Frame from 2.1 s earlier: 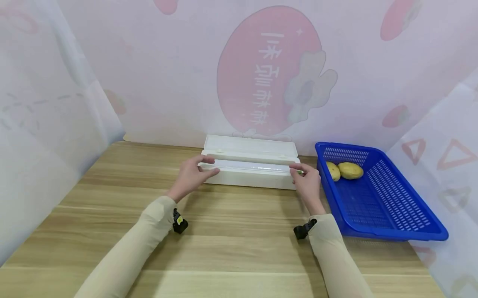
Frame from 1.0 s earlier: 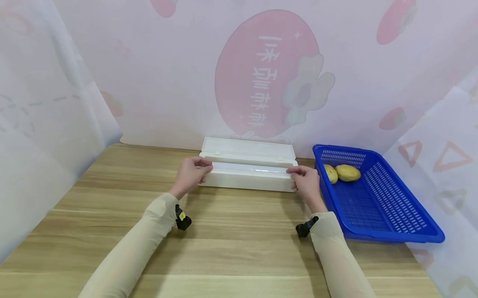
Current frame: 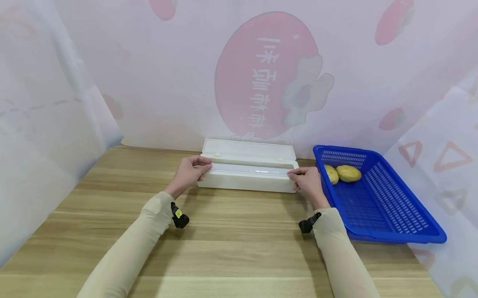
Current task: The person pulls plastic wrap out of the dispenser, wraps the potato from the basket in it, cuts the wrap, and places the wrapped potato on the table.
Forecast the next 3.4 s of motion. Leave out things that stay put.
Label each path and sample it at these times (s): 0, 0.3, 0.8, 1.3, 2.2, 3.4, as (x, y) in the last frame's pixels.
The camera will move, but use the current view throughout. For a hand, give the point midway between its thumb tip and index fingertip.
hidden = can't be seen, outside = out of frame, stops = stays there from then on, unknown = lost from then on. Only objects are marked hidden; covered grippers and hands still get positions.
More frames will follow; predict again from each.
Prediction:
clear plastic wrap: (249, 171) (251, 171) (251, 171) (251, 171) (251, 170) (252, 158)
left hand: (203, 165) (204, 167) (205, 168) (205, 167) (204, 165) (202, 151)
right hand: (279, 173) (280, 172) (280, 171) (280, 171) (280, 170) (286, 157)

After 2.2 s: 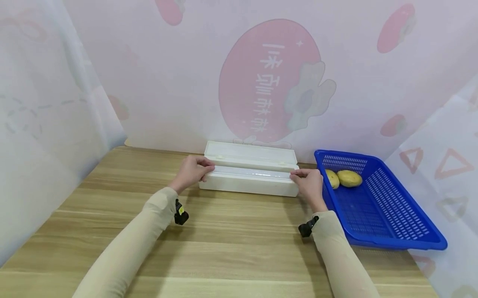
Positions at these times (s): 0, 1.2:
clear plastic wrap: (252, 173) (254, 161)
left hand: (206, 167) (205, 153)
right hand: (281, 173) (287, 160)

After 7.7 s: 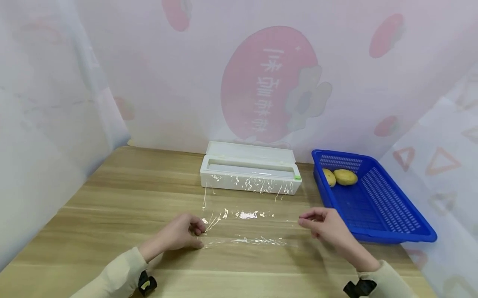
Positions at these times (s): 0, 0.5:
right hand: (291, 219) (337, 170)

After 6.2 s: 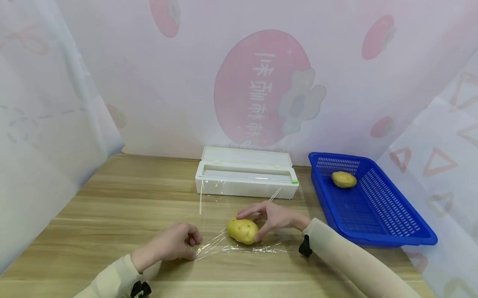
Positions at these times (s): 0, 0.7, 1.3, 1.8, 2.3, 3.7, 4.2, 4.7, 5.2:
left hand: (189, 250) (190, 249) (190, 250) (191, 258) (190, 255) (192, 257) (191, 245) (192, 234) (213, 225)
right hand: (239, 227) (240, 226) (260, 216) (276, 237) (282, 245) (281, 250) (284, 249) (285, 244) (286, 243)

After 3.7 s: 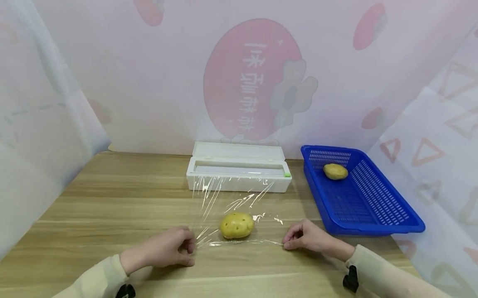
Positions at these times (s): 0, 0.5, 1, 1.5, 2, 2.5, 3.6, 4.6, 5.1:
clear plastic wrap: (239, 214) (239, 212) (240, 208) (240, 211) (240, 212) (241, 211) (240, 205) (240, 199) (241, 198)
yellow potato: (237, 226) (237, 226) (237, 226) (237, 226) (239, 227) (240, 227) (239, 224) (239, 211) (240, 207)
left hand: (185, 254) (184, 243) (185, 232) (206, 222) (223, 232) (224, 226) (224, 222) (230, 211) (231, 203)
right hand: (276, 244) (278, 243) (279, 238) (280, 237) (280, 235) (280, 232) (237, 222) (236, 207) (243, 199)

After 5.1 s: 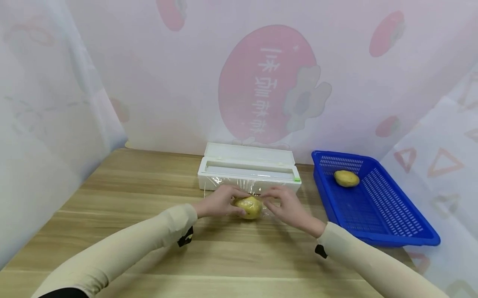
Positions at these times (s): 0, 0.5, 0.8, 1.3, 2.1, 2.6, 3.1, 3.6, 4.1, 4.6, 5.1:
clear plastic wrap: (249, 199) (248, 197) (248, 196) (248, 194) (251, 193) (251, 193) (250, 190) stops
yellow potato: (249, 208) (248, 204) (248, 203) (248, 199) (251, 197) (251, 196) (250, 194) stops
left hand: (240, 204) (238, 195) (236, 192) (239, 195) (239, 197) (240, 197) (236, 194) (237, 197) (239, 195) (241, 192) (236, 193)

